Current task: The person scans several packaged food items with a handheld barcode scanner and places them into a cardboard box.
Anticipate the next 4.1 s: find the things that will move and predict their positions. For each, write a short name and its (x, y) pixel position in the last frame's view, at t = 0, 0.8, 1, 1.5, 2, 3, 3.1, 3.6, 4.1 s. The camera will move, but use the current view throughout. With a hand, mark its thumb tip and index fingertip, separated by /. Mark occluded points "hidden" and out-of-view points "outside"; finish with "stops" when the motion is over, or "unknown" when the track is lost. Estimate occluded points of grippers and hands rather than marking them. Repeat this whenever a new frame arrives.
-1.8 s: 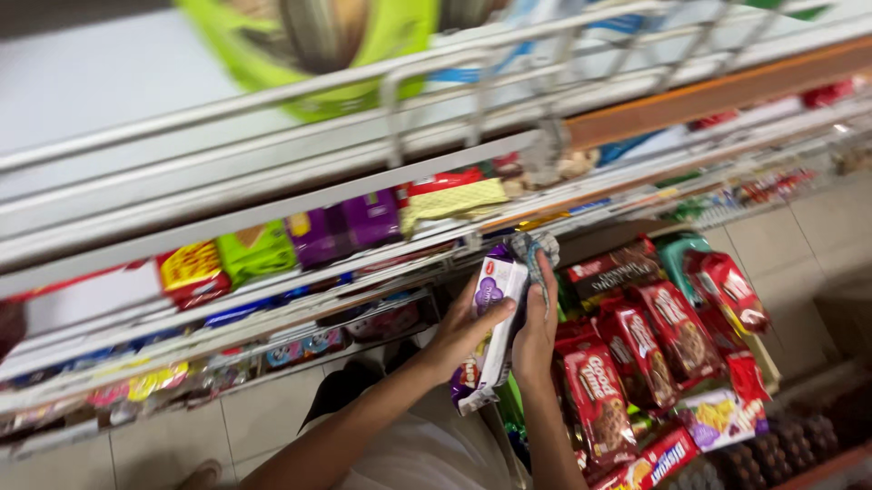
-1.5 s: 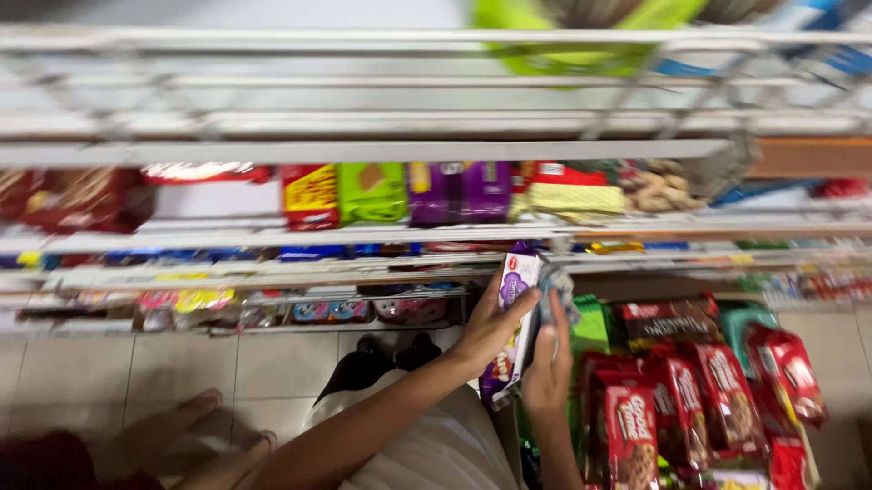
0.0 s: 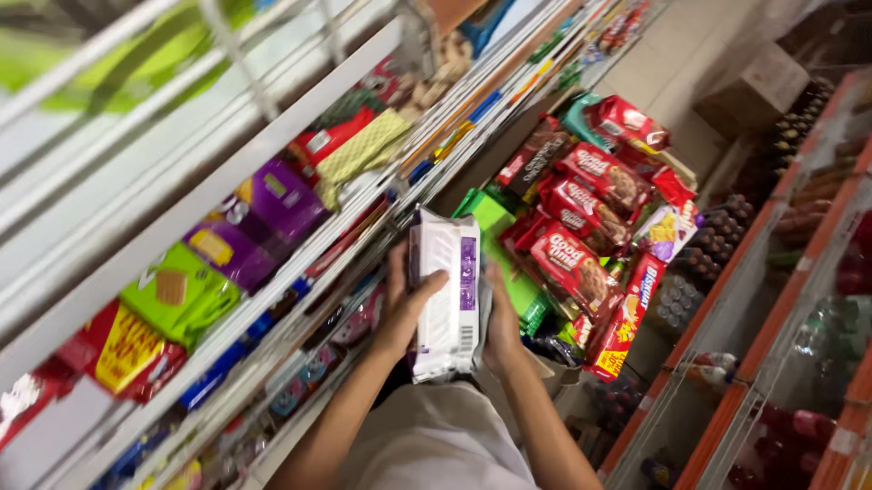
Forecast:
purple and white biscuit pack: (444, 295) (468, 226) (480, 209) (457, 259) (409, 301) (505, 227) (528, 209) (706, 263) (738, 205)
gray checked cloth: (484, 306) (496, 251) (533, 284) (615, 186) stops
black barcode scanner: hidden hidden hidden hidden hidden (573, 326) (601, 317) (811, 237) (787, 200)
left hand: (443, 280)/(424, 245) (472, 212)/(476, 201) (476, 195)/(489, 195) (431, 237)/(466, 243) (397, 276)/(402, 268) (517, 217)/(494, 191) (543, 196)/(511, 167) (702, 222)/(672, 198) (741, 191)/(729, 189)
right hand: (493, 271)/(478, 256) (506, 241)/(508, 217) (563, 237)/(564, 216) (626, 112)/(650, 95) (226, 242)/(223, 230) (609, 361)/(591, 313) (646, 354)/(623, 313) (770, 261)/(765, 218) (759, 216)/(760, 198)

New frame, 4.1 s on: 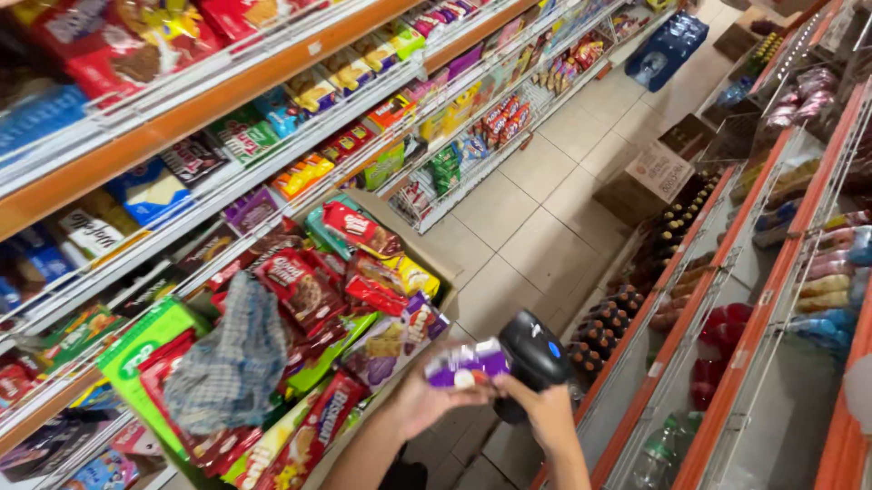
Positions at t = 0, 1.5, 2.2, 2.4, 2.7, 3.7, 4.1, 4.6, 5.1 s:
purple and white biscuit pack: (467, 365) outside outside outside outside outside outside outside outside
black barcode scanner: (531, 357) (584, 45) (551, 30) (549, 31) (536, 36) (531, 27) (526, 28) (490, 77) (444, 145)
left hand: (456, 353)/(474, 339) (553, 54)/(526, 56) outside outside outside outside outside (472, 85)/(462, 73) (448, 255)/(442, 280)
right hand: (496, 377)/(507, 351) (578, 46)/(560, 52) (542, 31)/(538, 35) (541, 36)/(536, 39) (532, 44)/(526, 47) (530, 35)/(522, 37) (527, 36)/(519, 40) (496, 90)/(492, 90) (468, 150)/(446, 153)

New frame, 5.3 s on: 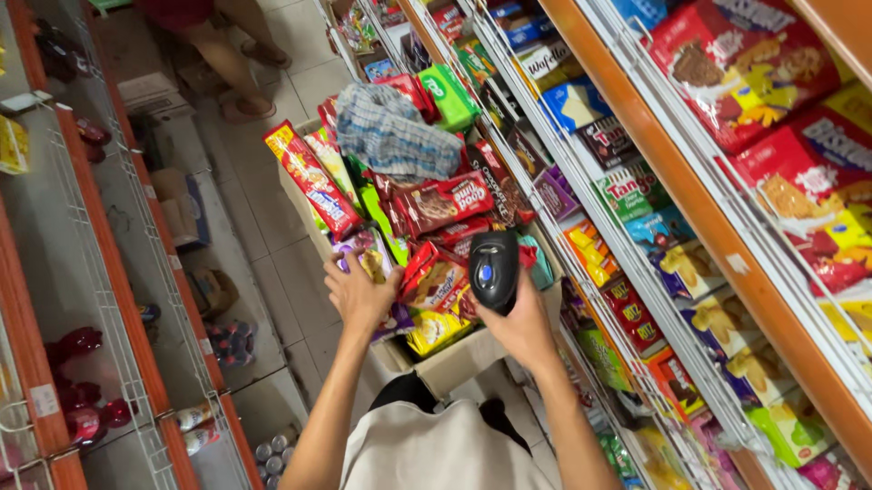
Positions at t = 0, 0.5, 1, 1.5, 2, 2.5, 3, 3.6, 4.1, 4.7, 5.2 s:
gray checked cloth: (392, 133) (392, 133) (420, 123) (473, 250) (545, 325) (566, 302) (537, 315) (576, 294) (622, 317) (572, 304) (533, 333)
black barcode scanner: (493, 272) (402, 133) (476, 119) (519, 273) (587, 324) (608, 309) (562, 339) (614, 304) (637, 335) (600, 322) (556, 349)
purple and white biscuit pack: (371, 276) (377, 268) (379, 266) (466, 215) (528, 311) (529, 340) (535, 290) (540, 290) (573, 315) (559, 313) (536, 293)
left hand: (400, 272)/(356, 252) (401, 265)/(356, 244) (398, 258)/(362, 238) (454, 211)/(466, 187) (531, 289)/(535, 260) (525, 318)/(538, 300) (532, 267)/(556, 275) (533, 264)/(555, 279) (562, 271)/(566, 273) (568, 288)/(580, 275) (535, 273)/(542, 267)
right hand: (476, 300)/(494, 268) (413, 158)/(420, 113) (454, 143)/(469, 125) (488, 293)/(500, 274) (550, 328)/(574, 304) (560, 320)/(575, 310) (538, 351)/(567, 335) (578, 298)/(589, 291) (623, 319)/(608, 300) (562, 329)/(580, 316) (527, 352)/(541, 342)

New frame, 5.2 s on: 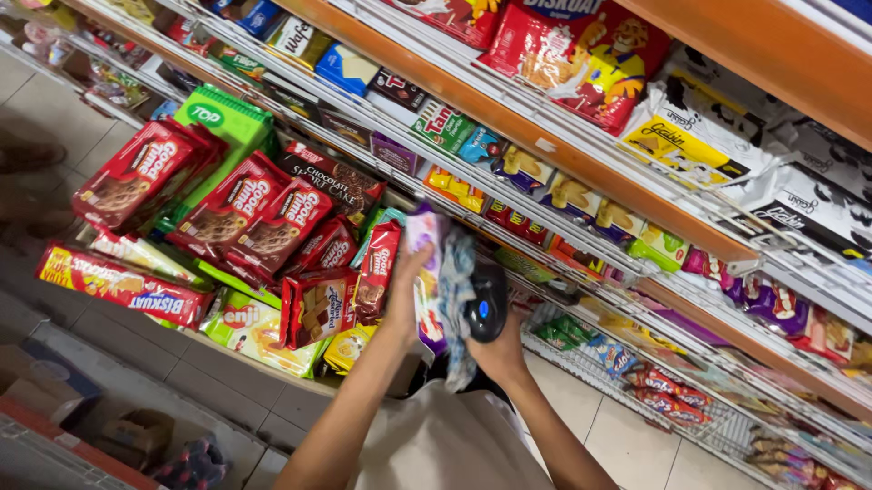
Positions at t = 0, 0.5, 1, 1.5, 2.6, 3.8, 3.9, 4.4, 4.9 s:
gray checked cloth: (458, 302) (516, 192) (513, 168) (525, 193) stops
black barcode scanner: (484, 302) (553, 224) (559, 204) (559, 274) (668, 437) (787, 475) (797, 460) (799, 399) (615, 373)
purple and white biscuit pack: (426, 282) (410, 283) (449, 277) (442, 258) (593, 399) (730, 377) (743, 369) (738, 328) (769, 312)
left hand: (422, 257)/(429, 243) (381, 241)/(421, 242) (436, 254)/(421, 229) (443, 243)/(425, 216) (583, 384)/(571, 340) (784, 437)/(763, 365) (797, 407)/(787, 358) (753, 347)/(772, 317) (602, 339)/(607, 344)
right hand: (464, 321)/(469, 304) (555, 207)/(547, 203) (578, 188)/(567, 162) (554, 270)/(547, 269) (630, 445)/(631, 410) (773, 444)/(777, 435) (789, 428)/(793, 423) (789, 379)/(796, 370) (600, 380)/(602, 364)

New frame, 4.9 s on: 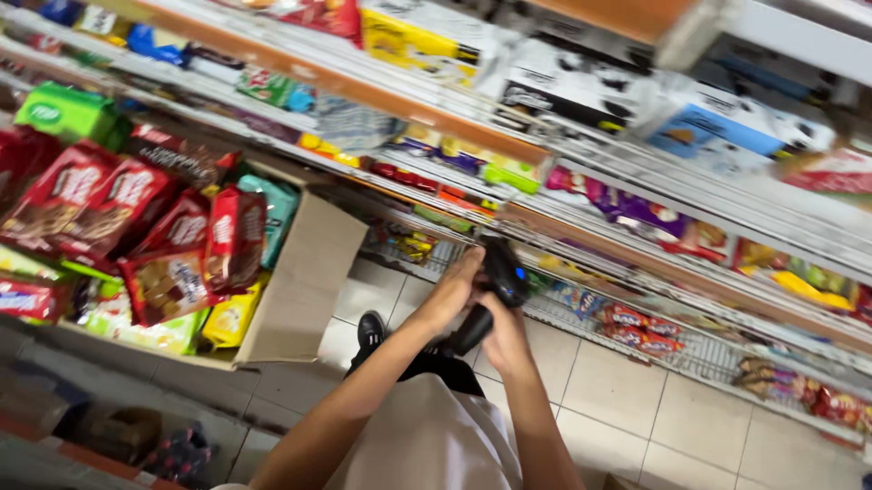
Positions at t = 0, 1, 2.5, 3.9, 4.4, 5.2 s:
black barcode scanner: (497, 283) (357, 259) (355, 262) (329, 228) (348, 244) (362, 249)
red Good Time cookie pack: (233, 240) (235, 224) (225, 316) stops
UBM Mini Assorted biscuit pack: (166, 283) (166, 283) (181, 275) (262, 209) (274, 216) (280, 216)
left hand: (477, 252)/(492, 258) (252, 251)/(204, 197) (202, 286)/(164, 255) (257, 235)/(253, 228) (303, 247)/(261, 209) (319, 242)/(295, 198)
right hand: (482, 293)/(485, 277) (336, 269)/(342, 262) (335, 274)/(342, 267) (309, 248)/(315, 231) (331, 256)/(335, 242) (344, 259)/(346, 252)

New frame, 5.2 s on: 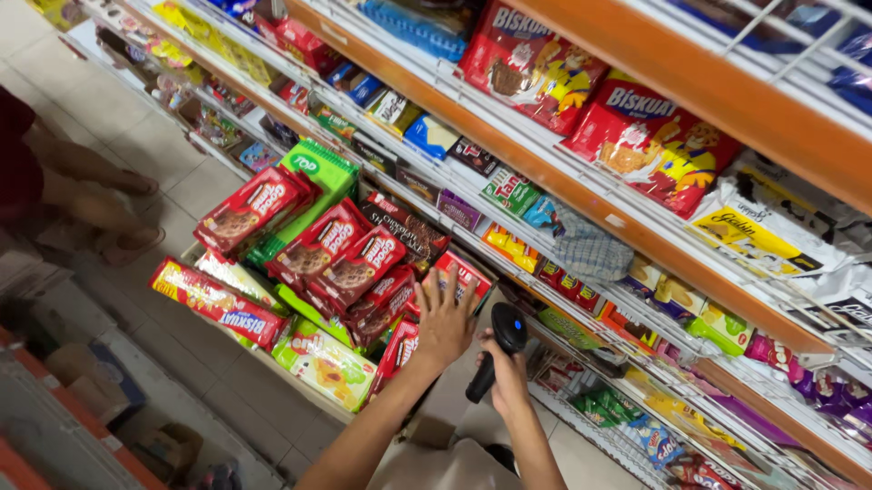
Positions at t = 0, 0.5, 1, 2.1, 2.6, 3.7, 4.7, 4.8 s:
black barcode scanner: (504, 338) (448, 346) (446, 349) (519, 338) (514, 322) (439, 349) (495, 349) (523, 356)
UBM Mini Assorted biscuit pack: (454, 286) (416, 289) stops
long red Biskuat pack: (218, 304) (218, 304) (205, 303) (465, 274) (473, 284) (427, 263) stops
green and white biscuit pack: (241, 282) (241, 282) (241, 282) (241, 282) (241, 282) (208, 287) (428, 303) (450, 304)
left hand: (476, 320)/(472, 275) (288, 349)/(238, 347) (248, 308)/(182, 312) (482, 320)/(463, 268) (487, 333)/(467, 286) (262, 290)/(199, 292) (385, 328)/(425, 311) (404, 324)/(446, 311)
right hand: (485, 340)/(485, 333) (428, 365)/(430, 353) (424, 369)/(426, 359) (497, 346)/(501, 332) (494, 332)/(495, 315) (427, 374)/(438, 343) (507, 384)/(510, 329) (529, 390)/(538, 344)

